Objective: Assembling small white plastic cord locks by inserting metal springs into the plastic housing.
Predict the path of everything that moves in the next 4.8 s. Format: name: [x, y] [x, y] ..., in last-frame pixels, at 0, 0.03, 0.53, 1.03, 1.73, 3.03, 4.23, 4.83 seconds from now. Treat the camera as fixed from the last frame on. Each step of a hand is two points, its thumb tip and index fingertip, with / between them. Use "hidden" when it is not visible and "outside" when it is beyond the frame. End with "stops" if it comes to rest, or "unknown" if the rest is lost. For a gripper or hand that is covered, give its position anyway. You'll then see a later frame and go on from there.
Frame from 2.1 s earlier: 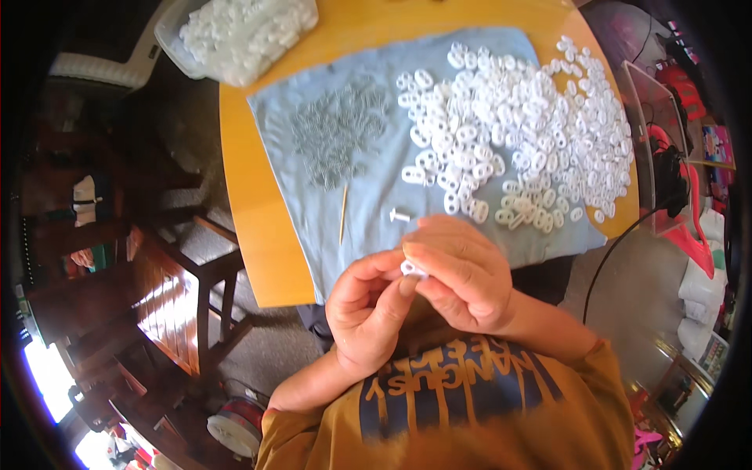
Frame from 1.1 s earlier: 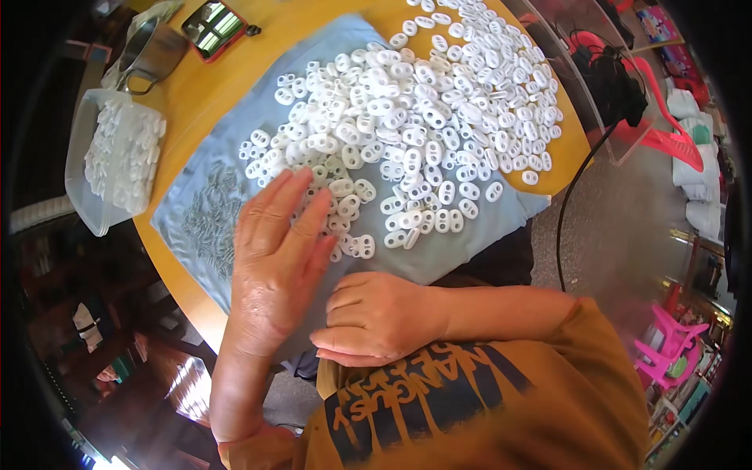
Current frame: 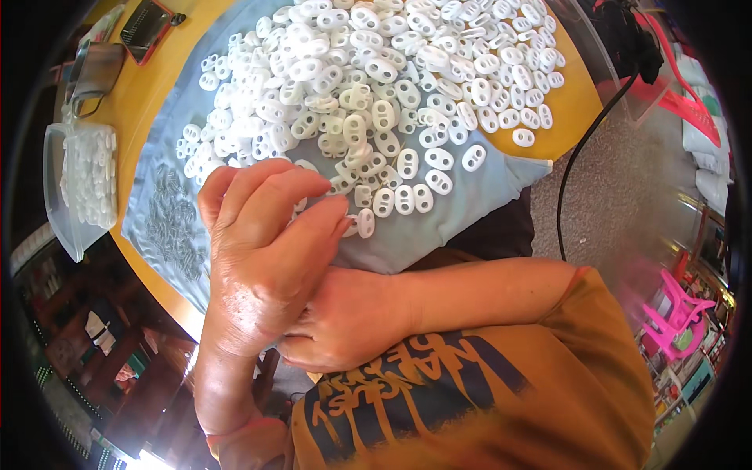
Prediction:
white cord lock plunger: hidden hidden hidden [291, 361] [255, 331] hidden [283, 345] [286, 340]
small metal spring: hidden hidden hidden hidden hidden [248, 332] [282, 353] [283, 348]
left hand: [321, 233]/[335, 206] [327, 230]/[339, 204] [338, 215]/[348, 194] [290, 353]/[266, 354] [261, 326]/[238, 334] [264, 337]/[243, 333] [285, 356]/[268, 333] [289, 350]/[275, 334]
right hand: [300, 351]/[305, 340] [300, 352]/[307, 339] [298, 347]/[306, 335] [310, 346]/[295, 338] [228, 254]/[217, 256] [264, 334]/[245, 330] [294, 347]/[277, 338] [299, 340]/[283, 339]

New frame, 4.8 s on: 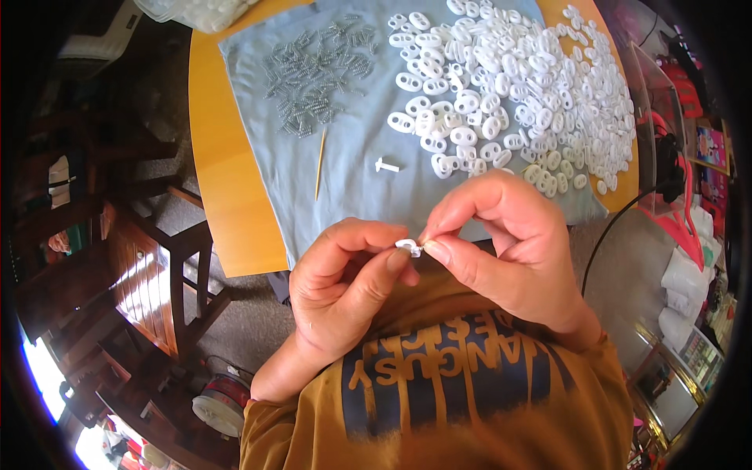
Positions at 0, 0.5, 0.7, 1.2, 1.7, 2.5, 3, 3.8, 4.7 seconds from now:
white cord lock plunger: [408, 247] [412, 241] [412, 248] [433, 238] [366, 217] [363, 208] [359, 211] [341, 218] [465, 249]
small metal spring: [421, 248] [421, 244] [423, 250] [444, 242] [383, 217] [381, 208] [374, 211] [354, 219] [480, 253]
white oval cord lock housing: [521, 190] [521, 190] [521, 190] [521, 190] [521, 190] [521, 190] [521, 190] [513, 192] [502, 250]
left hand: [397, 263]/[398, 234] [400, 255]/[403, 235] [397, 257]/[399, 241] [423, 250]/[424, 230] [356, 225]/[353, 211] [352, 217]/[350, 201] [349, 218]/[346, 202] [330, 220]/[326, 203] [445, 253]/[455, 228]
right hand: [443, 246]/[447, 231] [438, 247]/[441, 241] [438, 251]/[440, 246] [462, 248]/[463, 232] [589, 325]/[593, 317] outside/[599, 466] outside/[581, 462] [509, 203]/[525, 192] [504, 263]/[489, 239]

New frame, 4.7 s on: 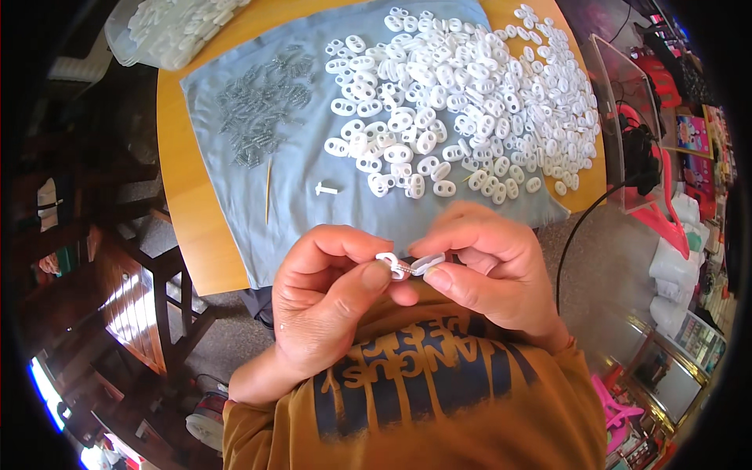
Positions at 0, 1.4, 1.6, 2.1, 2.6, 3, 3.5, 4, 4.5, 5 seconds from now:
white cord lock plunger: [390, 264] [390, 255] [394, 259] [393, 256] [399, 261] [408, 269] [416, 286] hidden hidden hidden
white oval cord lock housing: [428, 263] [410, 254] [415, 258] [406, 253] [409, 258] [412, 256] [416, 277] [407, 289] [396, 281] [375, 247]
left hand: [371, 268]/[379, 245] [379, 269]/[377, 247] [384, 271]/[382, 249] [384, 272]/[384, 247] [389, 283]/[393, 243] [390, 286]/[398, 224] [402, 303]/[401, 262] [403, 308]/[399, 276] [387, 306]/[381, 266] [357, 264]/[358, 232]
right hand: [437, 274]/[417, 253] [429, 262]/[414, 243] [429, 257]/[419, 239] [419, 258]/[406, 234] [418, 267]/[404, 227] [409, 283]/[397, 217] [416, 296]/[399, 244] [405, 297]/[390, 261] [399, 291]/[383, 255] [408, 280]/[409, 237]

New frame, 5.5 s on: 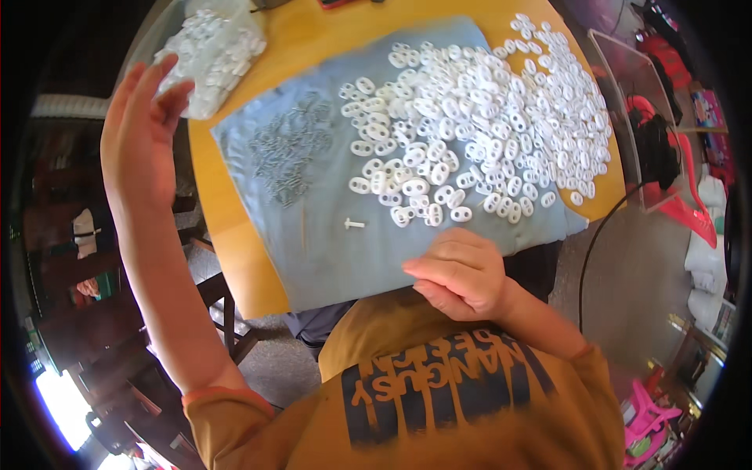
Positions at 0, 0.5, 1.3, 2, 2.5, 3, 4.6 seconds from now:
white cord lock plunger: hidden hidden hidden hidden [366, 197] [365, 287] [320, 306]
left hand: [148, 73]/[160, 63] [359, 214]/[370, 189] [360, 221]/[361, 194] [364, 198]/[368, 181] [355, 210]/[352, 202] [362, 299]/[353, 280] [319, 320]/[308, 294]
right hand: [416, 276]/[412, 263] [414, 296]/[410, 283] unknown

